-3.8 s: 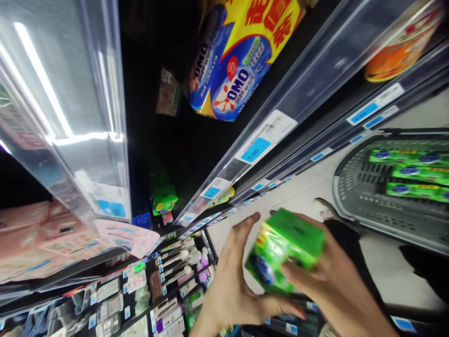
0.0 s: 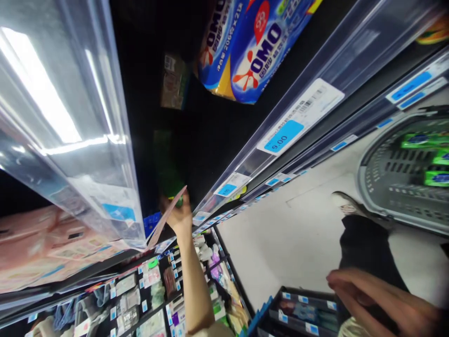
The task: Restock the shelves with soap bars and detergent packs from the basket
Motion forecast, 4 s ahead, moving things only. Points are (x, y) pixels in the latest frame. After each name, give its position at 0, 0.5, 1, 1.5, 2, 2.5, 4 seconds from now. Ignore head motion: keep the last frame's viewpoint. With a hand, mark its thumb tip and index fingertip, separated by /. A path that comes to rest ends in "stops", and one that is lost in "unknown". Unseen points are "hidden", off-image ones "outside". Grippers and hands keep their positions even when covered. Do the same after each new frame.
green soap bar pack: (438, 178) (438, 178) (438, 178) (438, 178) (438, 178) (445, 180) (435, 222)

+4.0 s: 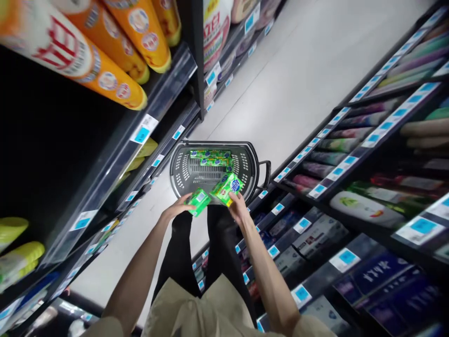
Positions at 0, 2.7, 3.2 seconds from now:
green soap bar pack: (199, 201) (179, 266) (176, 236)
left hand: (194, 208)/(194, 193) (165, 295)/(171, 259) (151, 276)/(162, 226)
right hand: (228, 193)/(229, 186) outside (160, 280)/(172, 228)

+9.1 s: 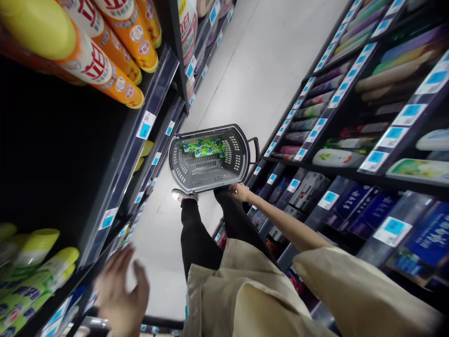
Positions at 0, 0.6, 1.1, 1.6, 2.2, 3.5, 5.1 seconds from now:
green soap bar pack: (222, 150) (222, 150) (222, 150) (223, 153) (214, 174) (163, 274) hidden
left hand: (146, 261)/(141, 243) (200, 194)/(201, 190) (205, 183)/(205, 178) (206, 184)/(207, 178) (215, 187)/(208, 170) (183, 251)/(157, 235) (203, 268)/(200, 249)
right hand: (235, 195)/(229, 192) (233, 177)/(229, 163) (224, 158)/(223, 147) (221, 154)/(221, 148) (212, 177)/(216, 172) (190, 250)/(185, 226) unknown

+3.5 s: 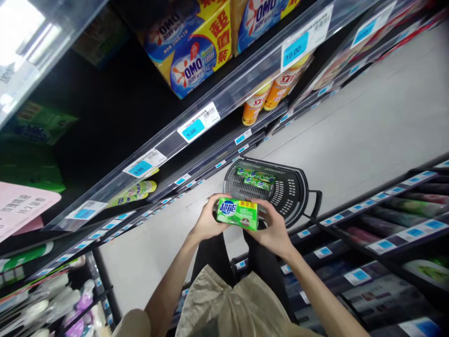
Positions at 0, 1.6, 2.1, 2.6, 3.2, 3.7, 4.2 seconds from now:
green soap bar pack: (237, 213) (63, 142) hidden hidden hidden hidden hidden
left hand: (235, 222)/(227, 197) (212, 272)/(217, 254) (202, 263)/(204, 253) (206, 252)/(206, 249) (231, 224)/(234, 221) (248, 186)/(254, 178) (246, 186)/(250, 181)
right hand: (242, 224)/(250, 203) (39, 171)/(89, 141) unknown

